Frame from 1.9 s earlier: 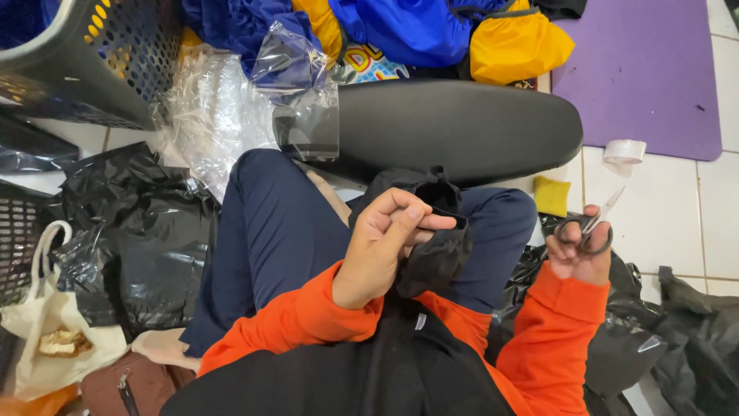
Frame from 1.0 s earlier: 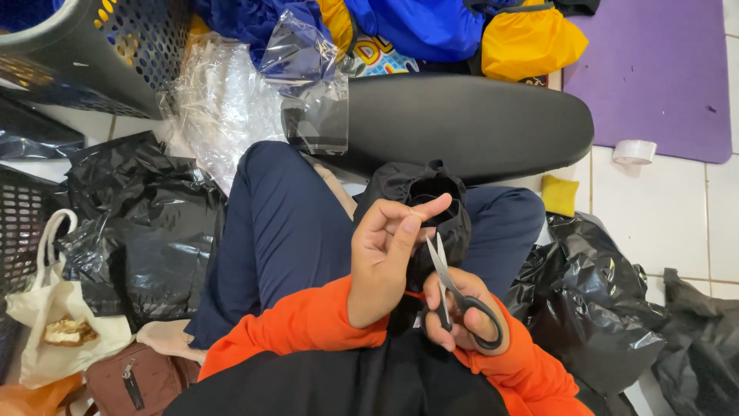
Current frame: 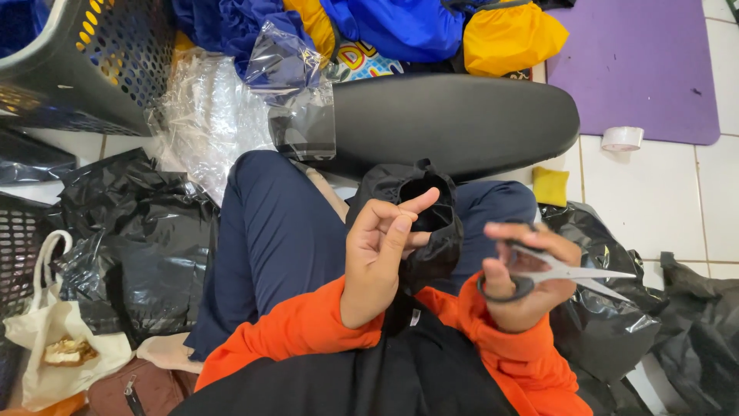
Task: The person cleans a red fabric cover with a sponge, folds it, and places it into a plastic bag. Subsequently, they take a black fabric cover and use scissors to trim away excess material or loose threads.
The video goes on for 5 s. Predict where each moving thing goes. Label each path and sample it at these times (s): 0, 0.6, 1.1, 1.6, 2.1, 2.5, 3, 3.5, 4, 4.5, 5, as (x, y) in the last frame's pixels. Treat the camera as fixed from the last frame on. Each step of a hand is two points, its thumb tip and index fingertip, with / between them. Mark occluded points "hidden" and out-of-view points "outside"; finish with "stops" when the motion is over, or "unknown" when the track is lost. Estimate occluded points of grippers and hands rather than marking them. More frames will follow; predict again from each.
black-handled scissors: (554, 272) (530, 258) (538, 274) (577, 258) (645, 257) (593, 220) (607, 254) (658, 254) (674, 236) (689, 229) (542, 249)
black fabric cover: (413, 225) (410, 227) (418, 230) (430, 236) (443, 246) (451, 253) (469, 239) (478, 231) (484, 232) (498, 230) (419, 226)
left hand: (400, 218)/(407, 223) (269, 171)/(191, 135) (443, 269)/(433, 270) (412, 251)/(385, 248) (379, 255)/(361, 255) (389, 260)/(407, 262) (437, 255)/(457, 246) (392, 268)/(401, 251) (407, 254)/(415, 231) (427, 267)/(433, 244) (431, 309)/(439, 237)
right hand: (480, 265)/(517, 241) (476, 264)/(499, 257) (486, 276)/(507, 268) (520, 259)/(550, 250) (587, 252)/(625, 242) (551, 228)/(579, 199) (537, 261)/(577, 230) (595, 247)/(651, 232) (624, 226)/(672, 212) (640, 199)/(686, 204) (472, 266)/(500, 227)

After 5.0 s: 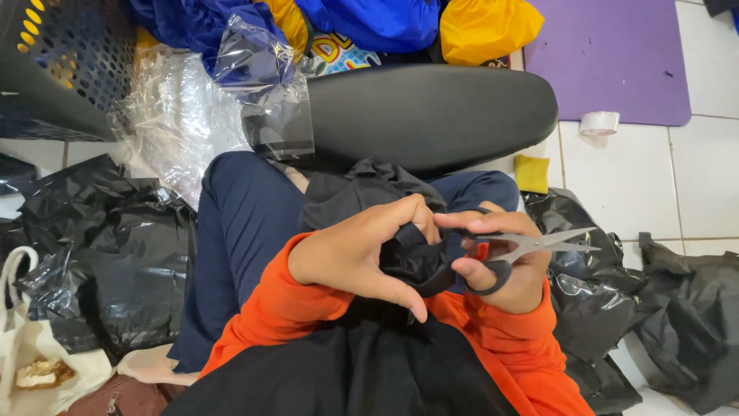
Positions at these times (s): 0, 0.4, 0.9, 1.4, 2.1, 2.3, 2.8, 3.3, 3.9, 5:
black-handled scissors: (522, 246) (522, 249) (558, 252) (559, 252) (584, 248) (591, 244) (674, 237) (672, 242) (658, 273) (630, 236)
black fabric cover: (398, 231) (399, 237) (407, 243) (420, 246) (425, 246) (428, 249) (455, 228) (479, 260) (471, 248) (429, 248)
left hand: (415, 316)/(419, 242) (416, 281)/(422, 238) (424, 264)/(429, 252) (436, 250)/(418, 252) (422, 270)/(433, 229) (394, 259)/(419, 229) (355, 198)/(361, 176) (413, 286)/(425, 217) (445, 252)/(467, 238) (441, 254)/(465, 246)
right hand: (455, 267)/(480, 226) (458, 261)/(484, 230) (496, 279)/(520, 252) (492, 266)/(522, 245) (519, 265)/(564, 228) (532, 263)/(572, 222) (631, 247)/(659, 216) (626, 252)/(652, 226) (593, 223)/(647, 234) (561, 224)/(602, 201)

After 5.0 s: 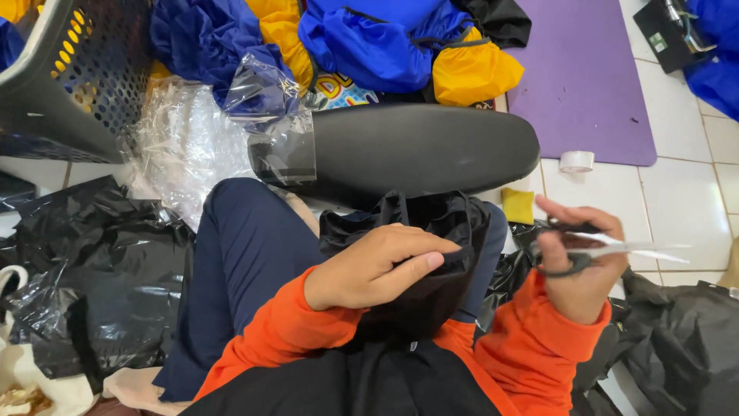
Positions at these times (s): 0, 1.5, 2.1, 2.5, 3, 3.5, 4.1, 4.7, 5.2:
black-handled scissors: (600, 247) (602, 252) (484, 250) (599, 228) (477, 262) (566, 233) (584, 218) (592, 224) (521, 254)
black fabric cover: (421, 260) (449, 244) (407, 230) (432, 246) (413, 225) (421, 239) (426, 260) (417, 254) (407, 249)
left hand: (432, 265)/(454, 257) (405, 252)/(408, 261) (408, 251)/(414, 263) (371, 251)/(373, 248) (405, 251)/(415, 262) (375, 260)/(383, 260) (380, 263)/(395, 258) (380, 252)/(378, 242) (409, 270)/(405, 245)
right hand: (540, 238)/(574, 217) (525, 246)/(567, 218) (439, 283)/(449, 233) (534, 237)/(563, 212) (426, 273)/(443, 230) (502, 233)/(533, 210) (514, 239)/(534, 222) (534, 207)/(579, 191) (459, 255)/(484, 236)

